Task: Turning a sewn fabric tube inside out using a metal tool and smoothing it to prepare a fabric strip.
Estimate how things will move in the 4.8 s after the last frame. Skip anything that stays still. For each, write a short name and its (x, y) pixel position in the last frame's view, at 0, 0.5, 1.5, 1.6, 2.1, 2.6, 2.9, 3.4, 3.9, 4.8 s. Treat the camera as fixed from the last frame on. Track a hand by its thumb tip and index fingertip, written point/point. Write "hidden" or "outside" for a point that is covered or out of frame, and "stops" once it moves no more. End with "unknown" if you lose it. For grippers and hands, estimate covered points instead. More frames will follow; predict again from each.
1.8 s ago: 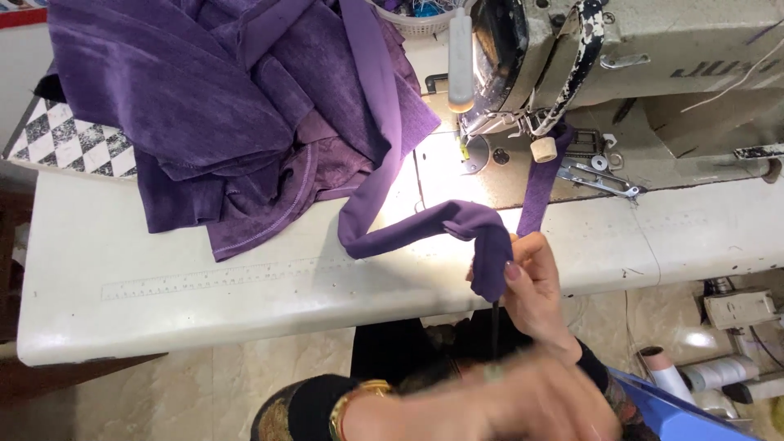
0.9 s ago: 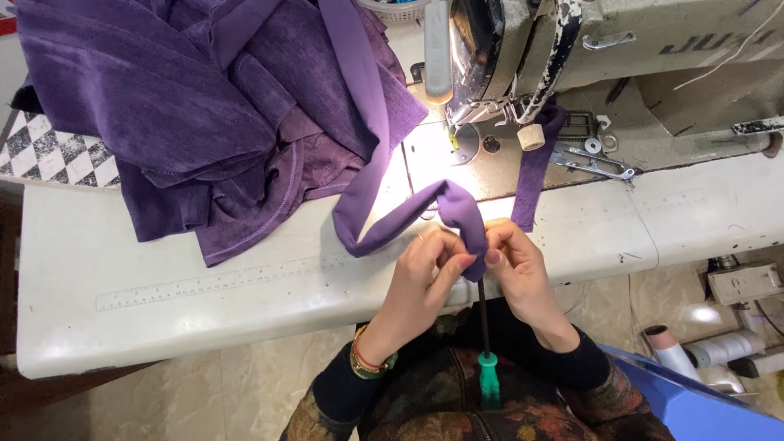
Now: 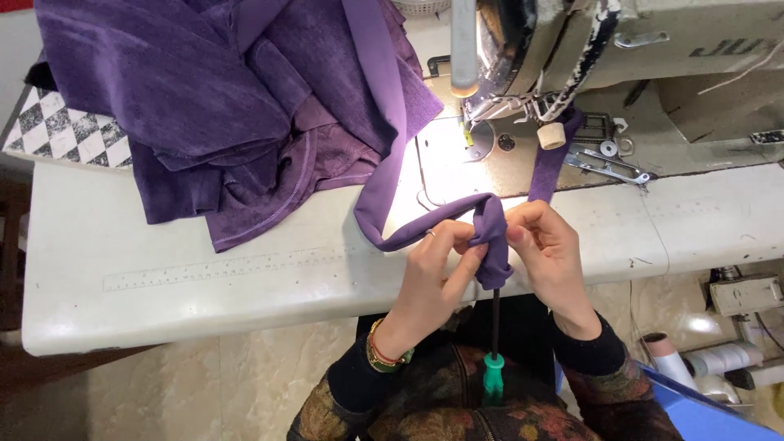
long purple fabric tube: (377, 194) (450, 123) (415, 115) (413, 110) (425, 110) (427, 111) (425, 111) (427, 107) (451, 136) (437, 130)
green-handled screwdriver: (496, 311) (501, 301) (488, 301) (485, 302) (487, 299) (487, 299) (487, 301) (525, 296) (615, 324) (471, 305)
left hand: (481, 245)/(479, 243) (409, 188)/(411, 122) (285, 4)/(283, 10) (305, 13)/(312, 4) (354, 59)/(357, 56) (387, 79)/(390, 72) (367, 22)/(359, 18) outside/(355, 7) (394, 103)/(383, 63) (472, 219)/(450, 201)
right hand: (509, 223)/(505, 229) (507, 212)/(509, 196) (489, 213)/(481, 212) (486, 214)/(477, 205) (485, 212)/(469, 206) (487, 212)/(470, 204) (487, 214)/(470, 206) (531, 207)/(507, 195) (614, 240)/(601, 233) (480, 212)/(469, 208)

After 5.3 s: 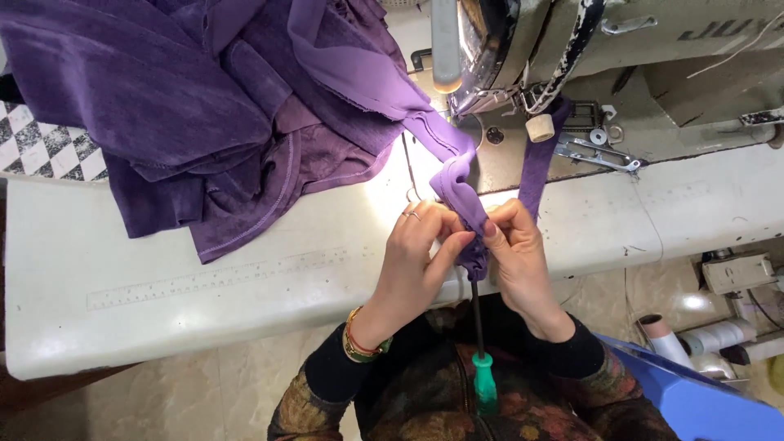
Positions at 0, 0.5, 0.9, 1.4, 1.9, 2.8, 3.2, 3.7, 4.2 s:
long purple fabric tube: (435, 132) (432, 140) (429, 148) (429, 152) (435, 149) (447, 166) (448, 168) (449, 170) (444, 172)
green-handled screwdriver: (477, 309) (474, 311) (475, 319) (480, 314) (487, 314) (486, 346) (483, 348) (482, 341) (484, 341)
left hand: (472, 232)/(458, 237) (468, 245)/(457, 249) (461, 277)/(454, 280) (470, 270)/(459, 261) (484, 283)/(468, 272) (482, 327)/(473, 327) (483, 330)/(474, 331) (481, 254)/(470, 248) (480, 297)/(474, 298)
right hand: (487, 217)/(489, 226) (484, 249)/(481, 276) (488, 274)/(492, 303) (499, 257)/(495, 273) (506, 270)/(507, 271) (519, 311)/(506, 302) (504, 252)/(497, 249) (501, 267)/(502, 283) (506, 286)/(507, 283)

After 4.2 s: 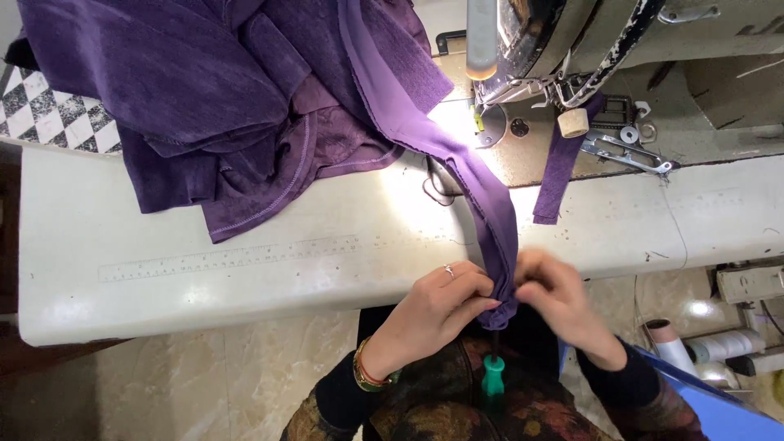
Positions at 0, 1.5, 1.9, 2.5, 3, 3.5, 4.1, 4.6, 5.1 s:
long purple fabric tube: (466, 165) (449, 134) (440, 140) (437, 147) (436, 158) (440, 161) (457, 164) (446, 171) (452, 170)
green-handled screwdriver: (495, 342) (489, 327) (488, 327) (485, 329) (484, 333) (483, 340) (487, 344) (480, 340) (488, 337)
left hand: (495, 297)/(489, 298) (385, 44)/(384, 41) (410, 72)/(396, 31) (483, 230)/(473, 229) (482, 267)/(483, 264) (486, 293)/(479, 297) (476, 237)/(461, 251) (459, 236)/(442, 249) (475, 244)/(449, 266)
right hand: (522, 288)/(522, 284) (489, 215)/(506, 209) (490, 216)/(504, 210) (500, 230)/(503, 237) (490, 273)/(496, 282) (499, 228)/(502, 223) (490, 268)/(498, 273) (480, 250)/(486, 257) (499, 220)/(495, 206)

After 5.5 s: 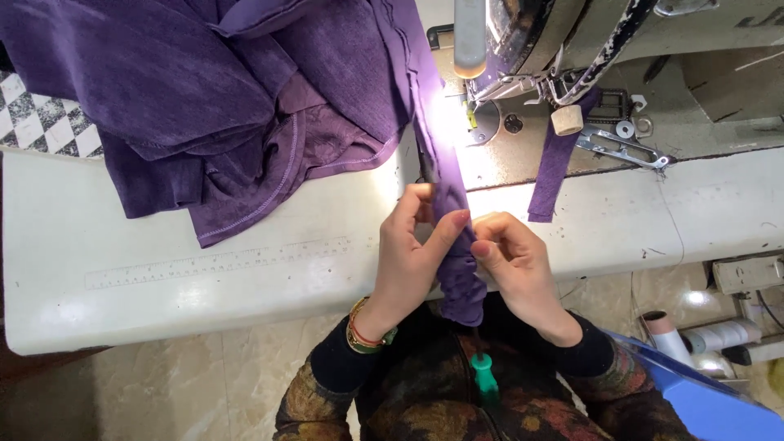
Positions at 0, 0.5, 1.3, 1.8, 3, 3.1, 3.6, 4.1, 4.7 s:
long purple fabric tube: (443, 165) (439, 166) (450, 169) (464, 160) (437, 148) (439, 148) (426, 153) (419, 154) (419, 190)
green-handled screwdriver: (477, 339) (480, 343) (485, 343) (482, 343) (477, 344) (477, 346) (478, 348) (469, 338) (460, 321)
left hand: (465, 213)/(445, 214) (476, 240)/(448, 245) (451, 225)/(446, 243) (449, 195)/(449, 212) (445, 200)/(461, 199) (451, 204)/(463, 203) (466, 233)/(457, 229) (430, 193)/(445, 198) (398, 160)/(418, 170)
right hand: (473, 240)/(478, 251) (482, 216)/(476, 212) (489, 218)/(485, 224) (481, 213)/(483, 196) (473, 235)/(467, 246) (476, 238)/(470, 250) (485, 223)/(478, 236) (465, 333)/(435, 310) (456, 321)/(433, 284)

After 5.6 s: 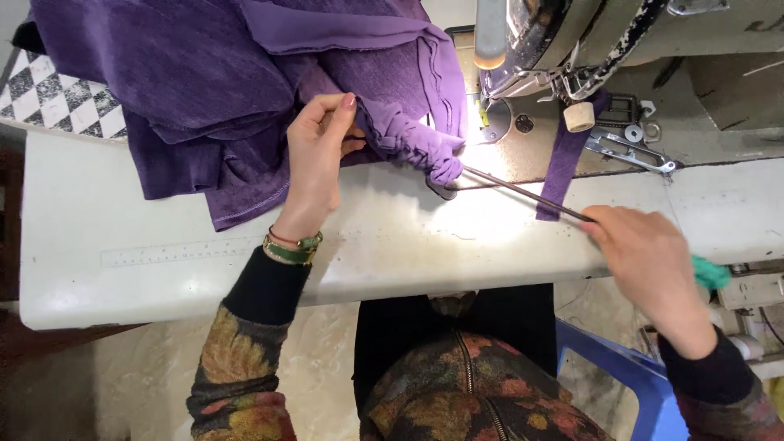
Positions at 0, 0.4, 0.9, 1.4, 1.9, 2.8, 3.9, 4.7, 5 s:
long purple fabric tube: (398, 132) (419, 137) (465, 150) (451, 154) (442, 132) (414, 119) (422, 121) (419, 121) (416, 123)
green-handled screwdriver: (576, 216) (601, 181) (615, 187) stops
left hand: (350, 99)/(357, 107) (387, 114)/(385, 121) (447, 157)/(446, 153) (436, 121)/(437, 123) (402, 98)/(412, 104) (382, 73)/(389, 82) (390, 71)/(385, 89) (393, 69)/(391, 84) (400, 72)/(400, 83)
right hand: (588, 226)/(588, 224) (591, 184)/(604, 175) (455, 181)/(459, 174) (469, 173)/(468, 167) (492, 176)/(485, 154) (445, 194)/(439, 201) (451, 189)/(467, 190) (484, 233)/(486, 238) (434, 168)/(444, 154)

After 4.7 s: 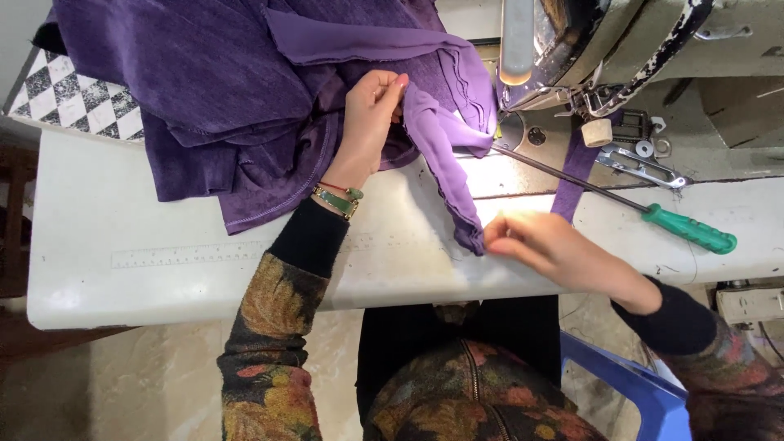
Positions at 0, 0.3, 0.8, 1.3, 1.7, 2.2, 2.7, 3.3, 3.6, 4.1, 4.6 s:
long purple fabric tube: (429, 129) (425, 131) (430, 133) (443, 133) (454, 130) (447, 137) (424, 120) (430, 109) (429, 110) (415, 101) (415, 112)
left hand: (403, 78)/(401, 92) (410, 80)/(410, 91) (409, 83)/(406, 93) (432, 90)/(423, 111) (436, 101)/(440, 93) (435, 100)/(435, 97) (411, 87)/(415, 79) (413, 77)/(419, 88) (408, 77)/(403, 102) (395, 70)/(406, 81) (397, 70)/(406, 69)
right hand: (491, 241)/(493, 246) (443, 175)/(452, 162) (462, 234)/(462, 228) (475, 198)/(478, 193) (475, 155)/(482, 122) (459, 142)/(459, 146) (446, 245)/(447, 210) (475, 220)/(468, 209) (466, 228)/(462, 213) (475, 212)/(476, 203) (452, 238)/(447, 217)

